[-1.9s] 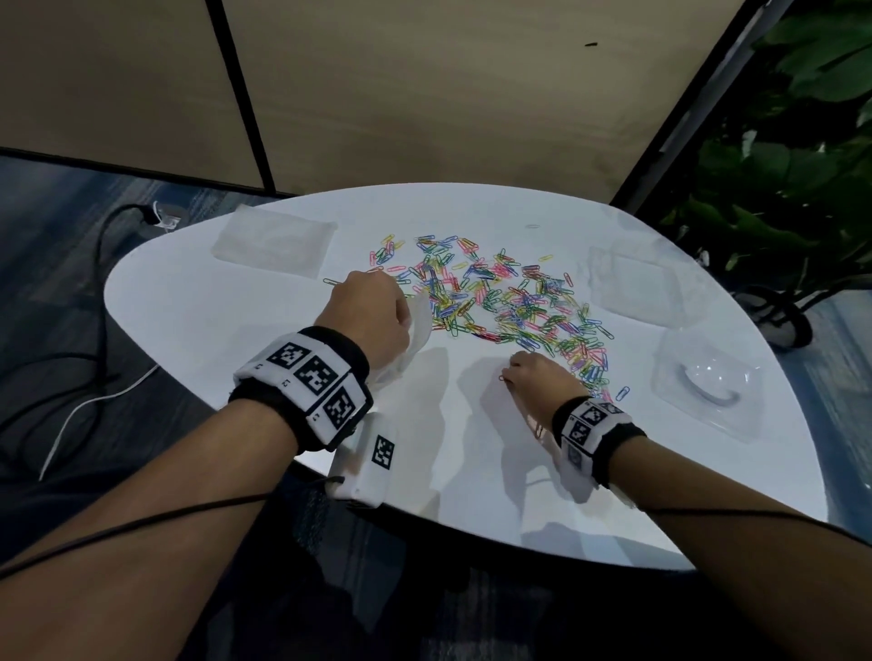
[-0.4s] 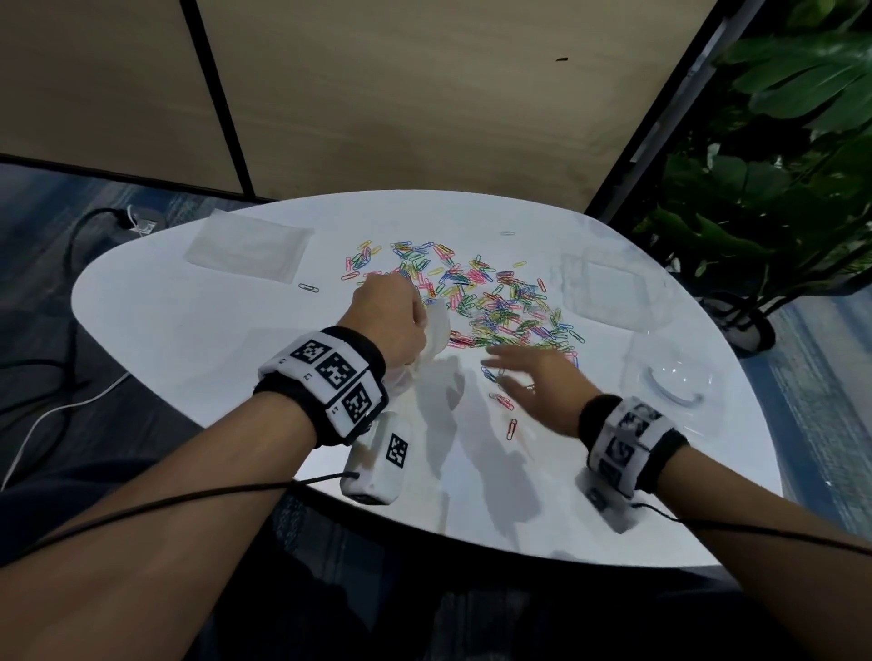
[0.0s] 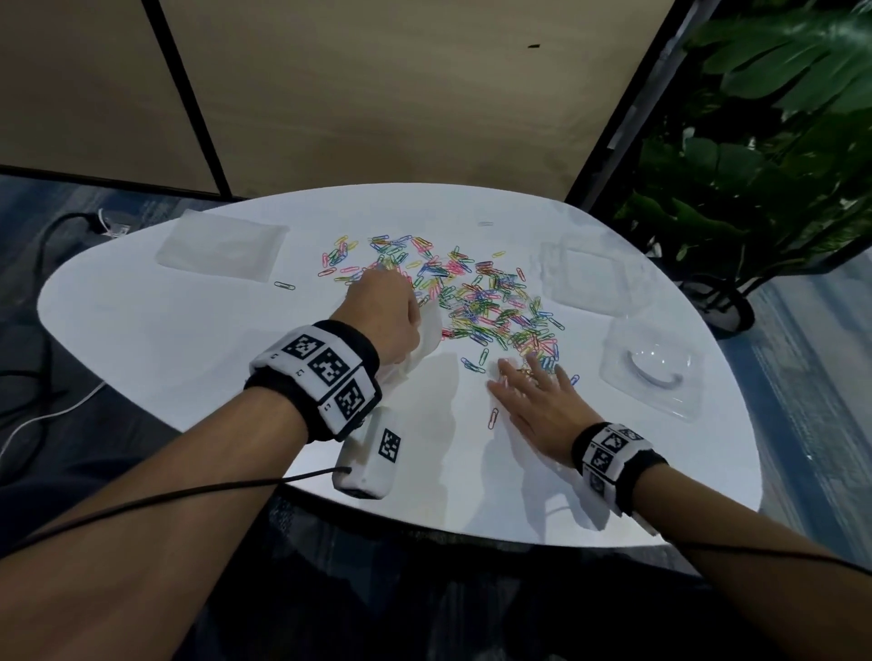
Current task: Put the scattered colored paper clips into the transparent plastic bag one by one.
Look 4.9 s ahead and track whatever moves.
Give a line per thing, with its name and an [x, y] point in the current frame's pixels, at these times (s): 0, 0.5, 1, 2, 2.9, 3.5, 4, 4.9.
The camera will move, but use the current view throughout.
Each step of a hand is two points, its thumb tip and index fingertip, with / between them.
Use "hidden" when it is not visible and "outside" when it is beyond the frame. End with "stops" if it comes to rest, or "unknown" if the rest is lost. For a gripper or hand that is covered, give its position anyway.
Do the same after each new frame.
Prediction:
small transparent plastic bag: [420, 341] [450, 344] [447, 354] [433, 338] [430, 335] [431, 361] [419, 338] [389, 353]
pinch of colored paper clips: hidden [541, 372] [468, 316] hidden hidden hidden hidden hidden
left hand: [404, 331]/[420, 331] [438, 326]/[449, 333] [442, 321]/[456, 328] [415, 313]/[430, 316] [418, 312]/[426, 316] [432, 317]/[441, 318] [397, 311]/[411, 316] [365, 329]/[382, 326]
right hand: [516, 412]/[498, 381] [549, 373]/[543, 372] [477, 309]/[468, 307] [518, 408]/[546, 364] [509, 318]/[507, 319] [450, 334]/[436, 329] [510, 431]/[551, 357] [482, 342]/[478, 347]

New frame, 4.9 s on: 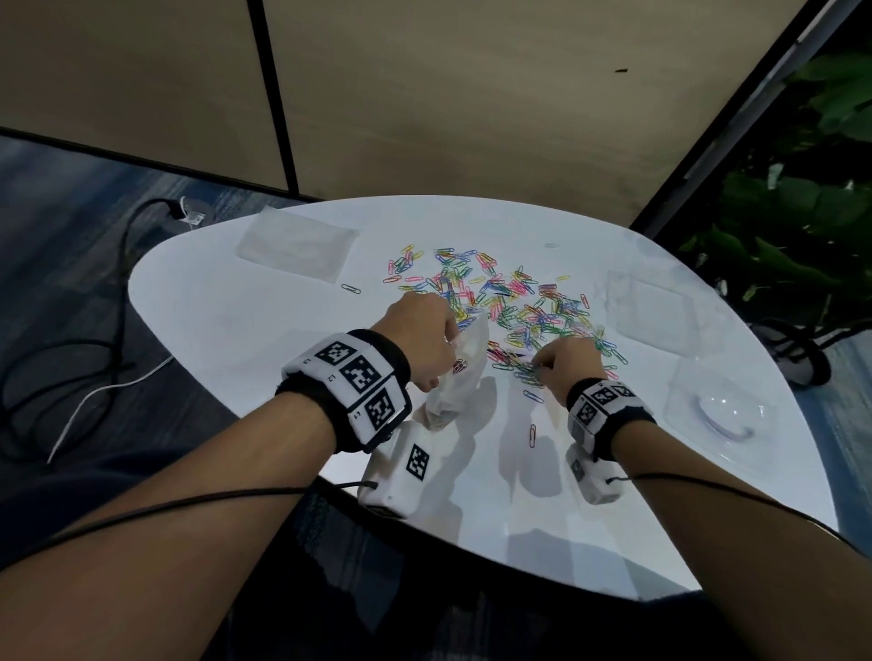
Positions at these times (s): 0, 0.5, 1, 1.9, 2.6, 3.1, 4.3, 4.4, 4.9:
small transparent plastic bag: [459, 371] [485, 381] [484, 389] [374, 351] [377, 349] [402, 347] [395, 352] [390, 353] [387, 352]
pinch of colored paper clips: [531, 364] [523, 327] [503, 343] hidden hidden hidden hidden hidden hidden
pinch of colored paper clips: hidden hidden hidden hidden [481, 348] [445, 299] hidden hidden hidden
pinch of colored paper clips: hidden hidden hidden hidden hidden hidden [479, 374] [468, 360] [444, 335]
left hand: [438, 344]/[454, 342] [483, 349]/[495, 349] [484, 337]/[497, 336] [362, 314]/[375, 313] [362, 315]/[378, 317] [395, 318]/[407, 319] [379, 317]/[391, 318] [371, 318]/[385, 320] [364, 318]/[380, 320]
right hand: [543, 367]/[537, 371] [539, 326]/[534, 318] [518, 348]/[504, 348] [514, 389]/[529, 388] [494, 353]/[493, 359] [456, 297]/[445, 295] [449, 399]/[490, 352] [447, 374]/[480, 341] [459, 336]/[454, 346]

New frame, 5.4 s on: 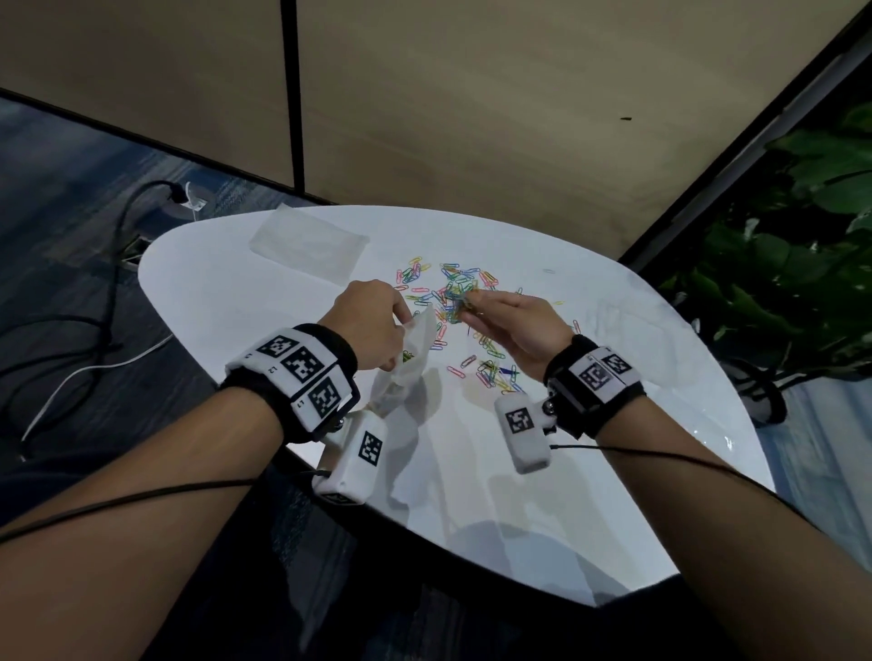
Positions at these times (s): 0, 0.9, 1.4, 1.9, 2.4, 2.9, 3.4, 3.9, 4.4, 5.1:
small transparent plastic bag: [407, 360] [421, 358] [395, 359] [378, 349] [381, 350] [370, 358] [337, 333] [325, 336] [360, 338] [393, 356]
pinch of colored paper clips: hidden [502, 378] [502, 380] [461, 346] [478, 333] hidden hidden hidden hidden hidden
left hand: [395, 327]/[408, 329] [409, 325]/[421, 327] [371, 319]/[386, 319] [354, 316]/[372, 315] [364, 318]/[379, 317] [354, 312]/[367, 310] [307, 299]/[323, 300] [301, 304]/[317, 305] [347, 310]/[361, 311] [390, 315]/[397, 313]
right hand: [472, 298]/[464, 298] [502, 345]/[500, 328] [504, 398]/[508, 377] [463, 360]/[460, 359] [475, 338]/[481, 340] [373, 313]/[371, 314] [376, 298]/[368, 277] [425, 354]/[418, 324] [470, 333]/[472, 345] [399, 321]/[402, 323]

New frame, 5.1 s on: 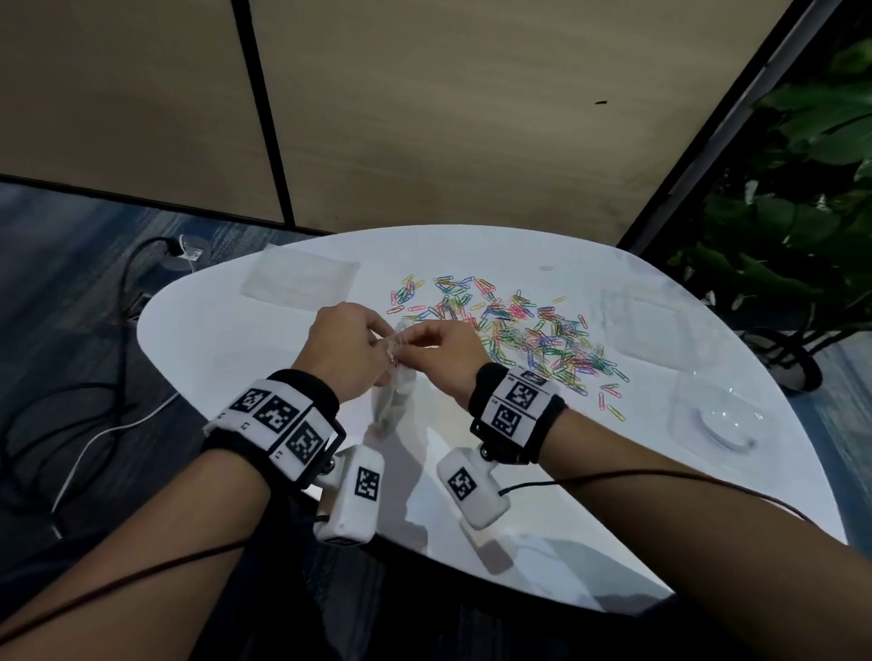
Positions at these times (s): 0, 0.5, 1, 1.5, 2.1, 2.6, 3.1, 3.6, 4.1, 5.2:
small transparent plastic bag: [392, 386] [390, 373] [388, 376] [410, 376] [452, 390] [458, 401] [461, 376] [442, 375] stops
pinch of colored paper clips: hidden hidden hidden [523, 348] [478, 352] hidden hidden hidden hidden hidden
left hand: [383, 344]/[391, 341] [359, 340]/[378, 340] [363, 342]/[382, 341] [393, 342]/[409, 340] [450, 348]/[462, 345] [462, 351]/[471, 346] [447, 346]/[459, 342] [415, 344]/[432, 342] [423, 345]/[439, 343] [433, 347]/[447, 347]
right hand: [394, 349]/[397, 351] [455, 316]/[433, 312] [509, 371]/[502, 343] [532, 348]/[524, 341] [480, 343]/[476, 343] [473, 350]/[470, 367] [594, 438]/[617, 393] [524, 380]/[530, 350] [545, 347]/[543, 344] [510, 344]/[511, 339]

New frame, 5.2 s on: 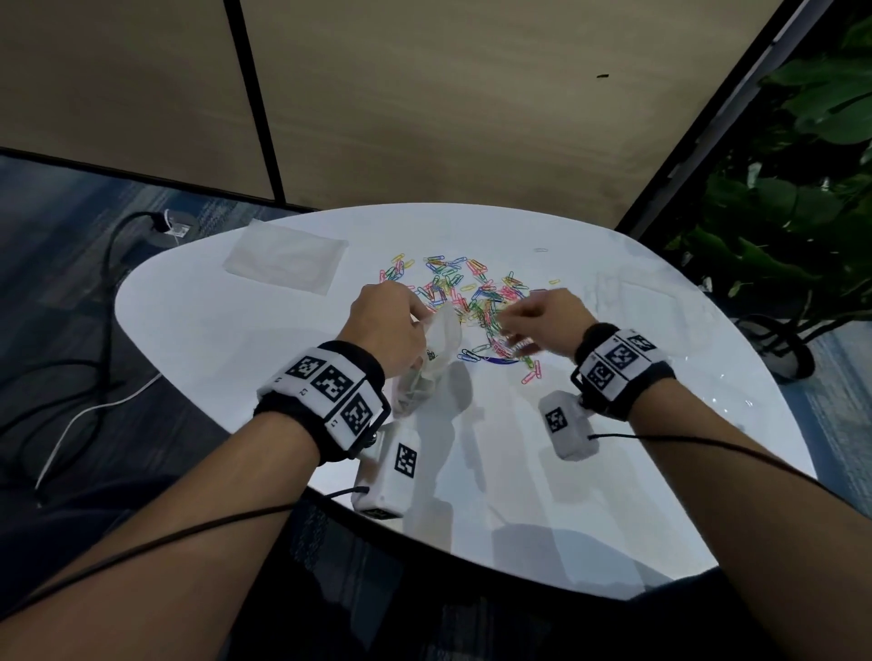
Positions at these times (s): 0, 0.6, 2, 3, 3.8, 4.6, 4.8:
left hand: [416, 325]/[431, 326] [401, 328]/[416, 328] [403, 323]/[419, 323] [392, 328]/[409, 330] [430, 335]/[445, 331] [419, 326]/[436, 325] [389, 326]/[405, 329]
right hand: [498, 324]/[499, 320] [480, 351]/[495, 335] [496, 323]/[497, 317] [478, 326]/[475, 323] [487, 302]/[477, 303] [485, 397]/[507, 373] [476, 387]/[501, 363]

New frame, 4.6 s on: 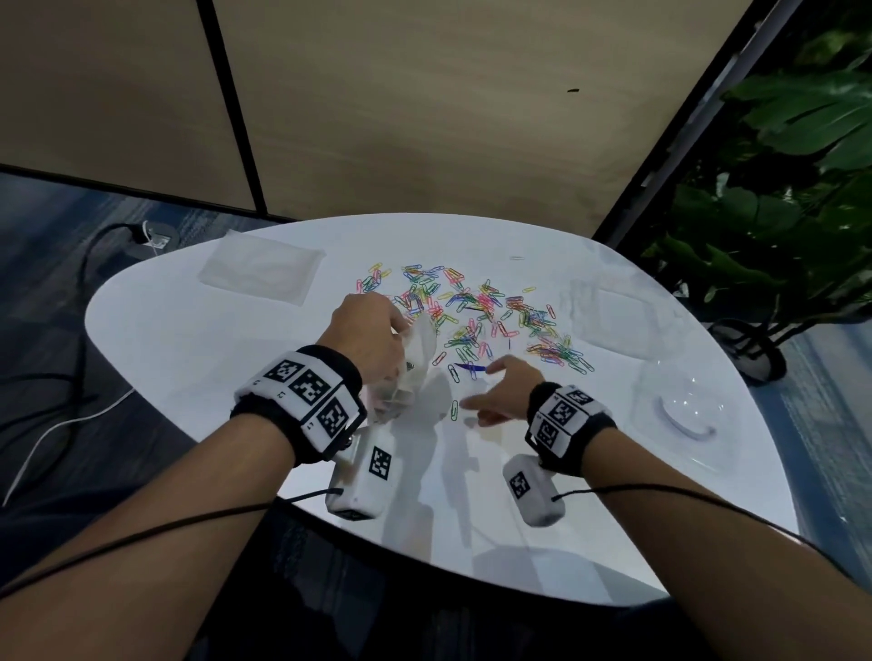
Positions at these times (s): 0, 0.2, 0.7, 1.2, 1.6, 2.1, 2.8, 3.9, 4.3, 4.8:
small transparent plastic bag: [409, 364] [389, 364] [377, 366] [388, 367] [421, 364] [427, 358] [405, 366] [400, 383] [412, 363] [388, 367]
pinch of colored paper clips: hidden hidden [451, 331] [491, 333] [451, 309] hidden hidden hidden hidden hidden
left hand: [390, 335]/[407, 333] [359, 335]/[375, 337] [345, 334]/[362, 334] [364, 333]/[383, 336] [406, 345]/[424, 342] [407, 336]/[425, 329] [383, 335]/[402, 329] [402, 341]/[417, 336] [392, 337]/[409, 329] [362, 335]/[382, 336]
right hand: [459, 404]/[482, 379] [452, 395]/[477, 370] [454, 339]/[453, 324] [488, 329]/[492, 329] [458, 315]/[448, 315] [468, 318]/[456, 313] [530, 350]/[532, 361] [413, 355]/[406, 362] [436, 332]/[438, 337] [466, 364]/[496, 331]

